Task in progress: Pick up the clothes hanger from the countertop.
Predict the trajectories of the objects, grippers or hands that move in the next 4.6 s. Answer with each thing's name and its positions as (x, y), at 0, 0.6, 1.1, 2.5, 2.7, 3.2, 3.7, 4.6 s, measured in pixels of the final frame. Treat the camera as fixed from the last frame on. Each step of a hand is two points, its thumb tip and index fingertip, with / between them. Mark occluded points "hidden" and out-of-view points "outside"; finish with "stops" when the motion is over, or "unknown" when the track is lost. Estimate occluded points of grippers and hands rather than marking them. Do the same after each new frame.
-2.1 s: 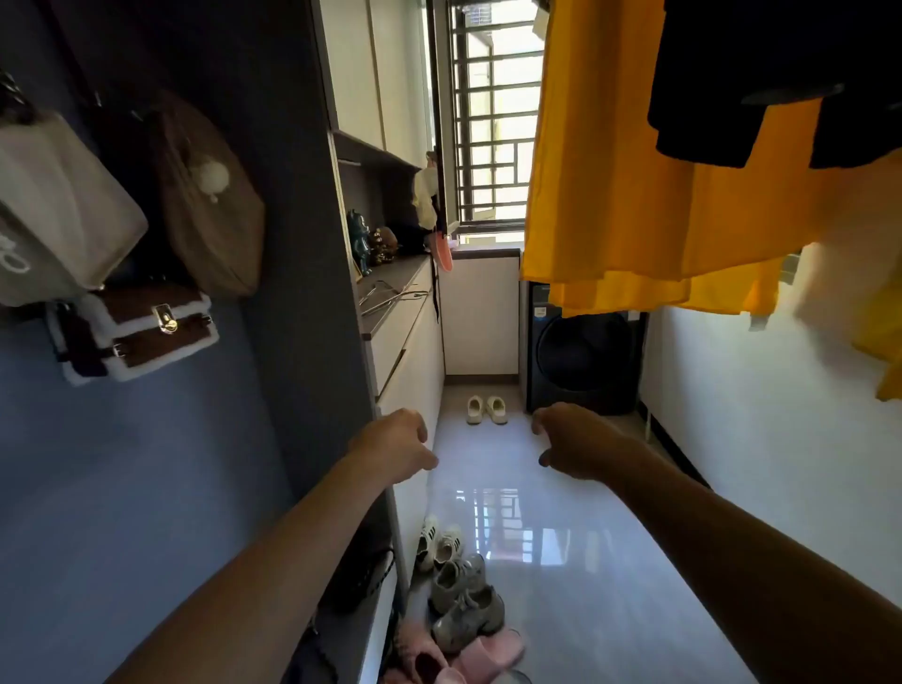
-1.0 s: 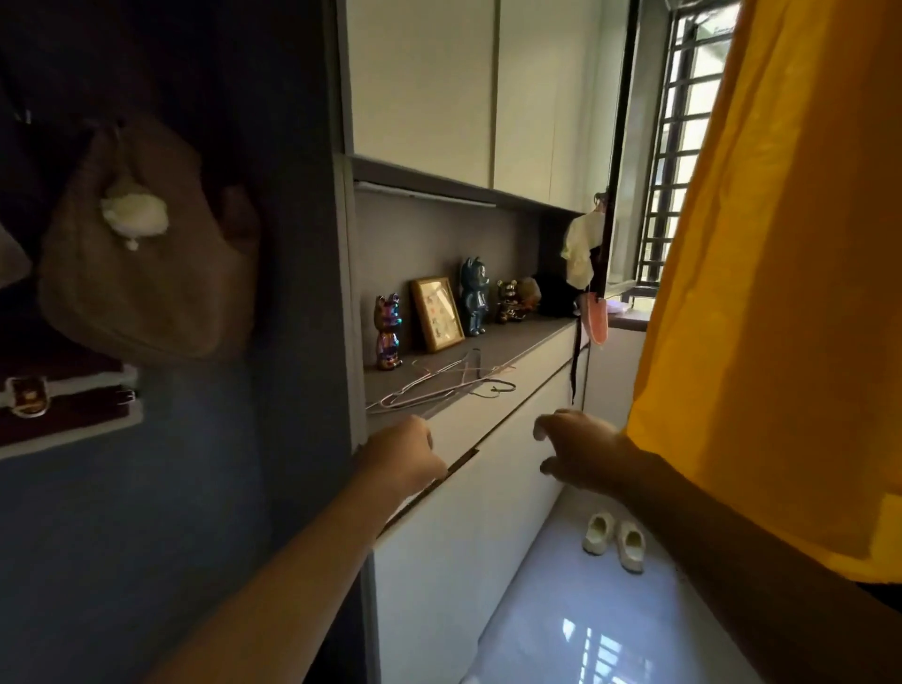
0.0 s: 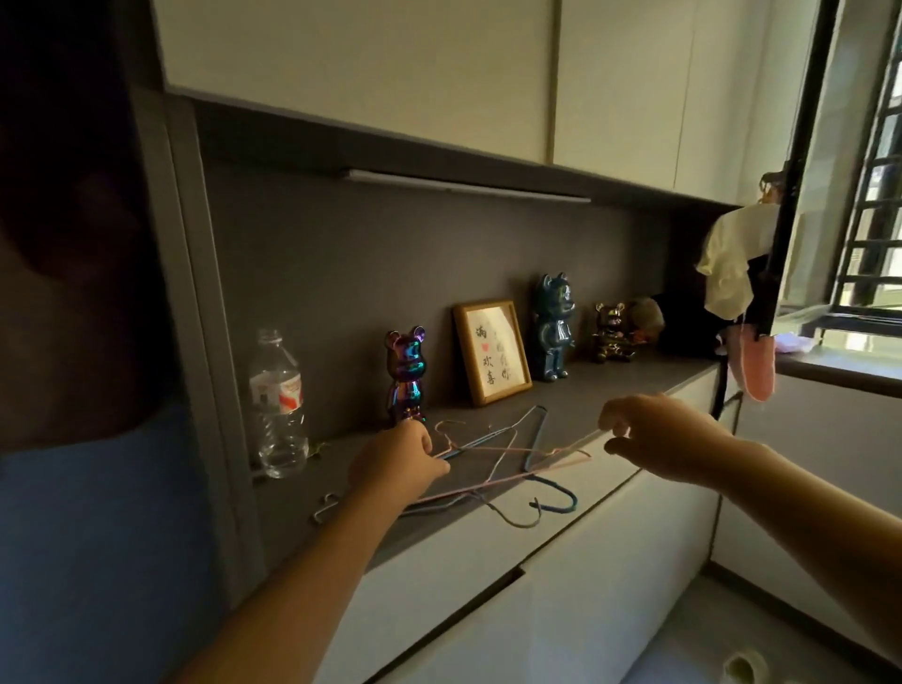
pink clothes hanger: (476, 470) (476, 470) (458, 475) (471, 396) (472, 399) (450, 442) (446, 472) (455, 467)
left hand: (448, 459)/(431, 446) (429, 448)/(415, 444) (425, 454)/(411, 458) (450, 404)/(453, 397) (448, 415)/(453, 408) (442, 454)/(442, 451) (434, 491)/(435, 487) (453, 492)/(450, 487)
right hand: (607, 441)/(596, 423) (536, 424)/(530, 422) (483, 445)/(480, 440) (515, 385)/(506, 381) (512, 391)/(503, 389) (497, 439)/(493, 435) (490, 468)/(485, 466) (554, 435)/(536, 429)

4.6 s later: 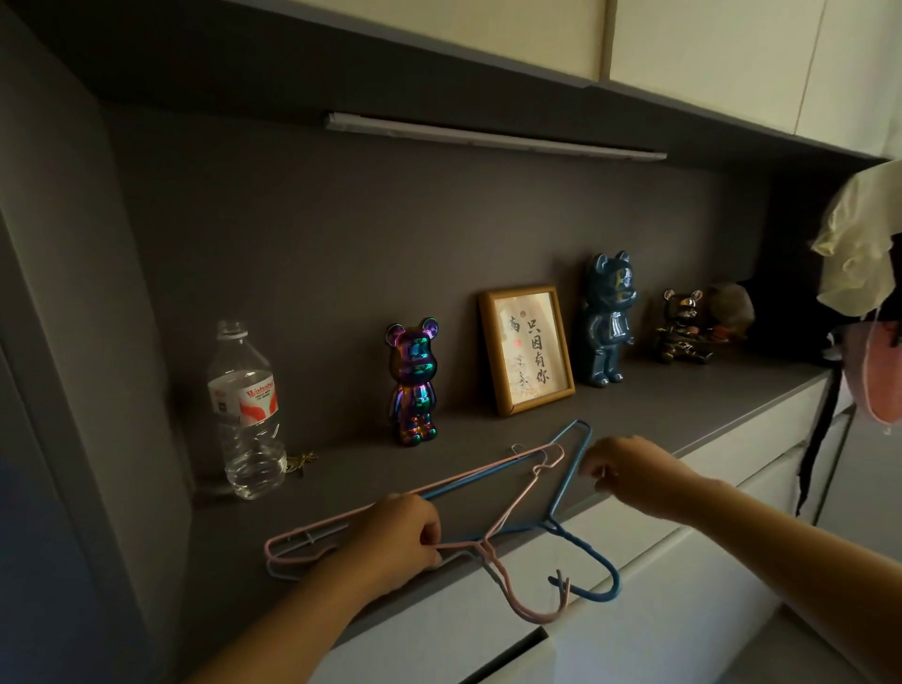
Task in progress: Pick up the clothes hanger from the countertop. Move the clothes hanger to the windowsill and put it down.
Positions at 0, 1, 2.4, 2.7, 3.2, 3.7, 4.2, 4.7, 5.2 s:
pink clothes hanger: (454, 511) (461, 493) (680, 506) (701, 548) (670, 588) (735, 670) outside outside outside
blue clothes hanger: (493, 501) (510, 503) (844, 557) (777, 567) (740, 636) outside outside outside outside
grey-white wire hanger: (451, 525) (461, 504) (689, 511) (700, 552) (682, 598) outside outside outside outside
left hand: (445, 549)/(443, 539) (454, 519)/(452, 517) (691, 410)/(683, 419) (723, 428)/(722, 434) (727, 483)/(732, 501) (790, 549)/(808, 575) (775, 611)/(771, 542) outside outside
right hand: (593, 476)/(570, 464) (561, 513)/(536, 502) (755, 432)/(750, 447) (709, 417)/(696, 434) (700, 446)/(711, 485) (735, 501)/(744, 520) outside outside outside

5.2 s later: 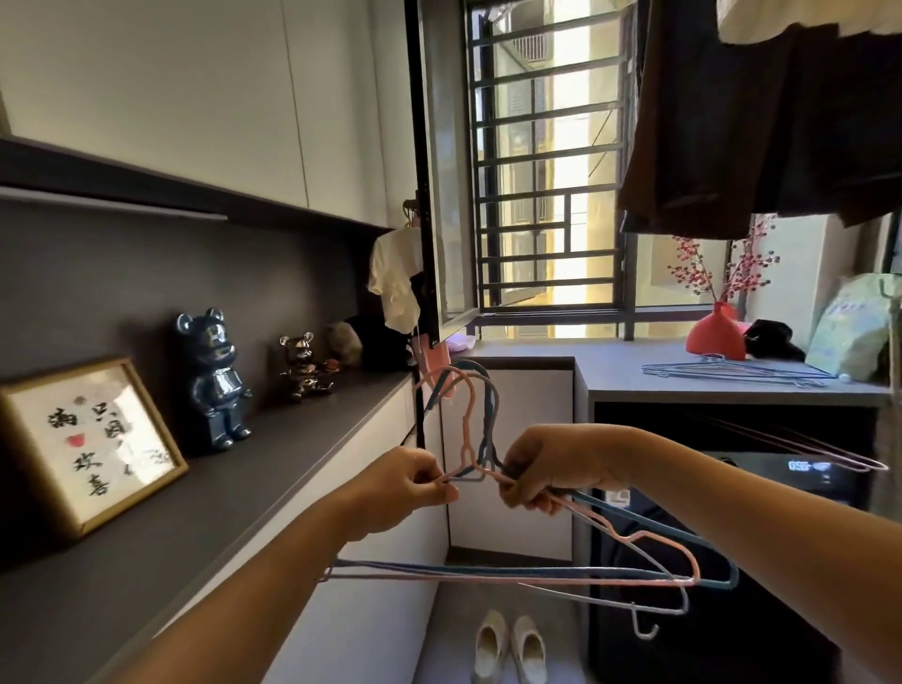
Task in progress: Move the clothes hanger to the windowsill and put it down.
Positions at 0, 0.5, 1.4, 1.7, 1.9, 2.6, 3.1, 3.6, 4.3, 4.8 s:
pink clothes hanger: (493, 533) (527, 413) (544, 366) (557, 352) (567, 356) (608, 336) (617, 339) (631, 318) (668, 323) (692, 333)
blue clothes hanger: (510, 529) (535, 408) (552, 363) (563, 351) (572, 355) (613, 335) (622, 337) (636, 316) (673, 321) (698, 331)
grey-white wire hanger: (499, 544) (530, 416) (546, 369) (558, 354) (568, 357) (610, 337) (618, 339) (633, 319) (669, 323) (693, 334)
left hand: (462, 489)/(455, 497) (514, 385)/(507, 393) (532, 352)/(528, 352) (544, 338)/(541, 337) (555, 340)/(554, 343) (593, 318)/(595, 321) (607, 321)/(608, 325) (625, 308)/(626, 309) (654, 309)/(655, 312) (674, 321)/(677, 320)
right hand: (506, 496)/(508, 504) (547, 383)/(547, 387) (572, 347)/(572, 350) (585, 338)/(587, 336) (593, 343)/(595, 339) (635, 312)/(634, 321) (637, 328)/(641, 326) (658, 309)/(657, 309) (709, 311)/(708, 311) (740, 316)/(735, 321)

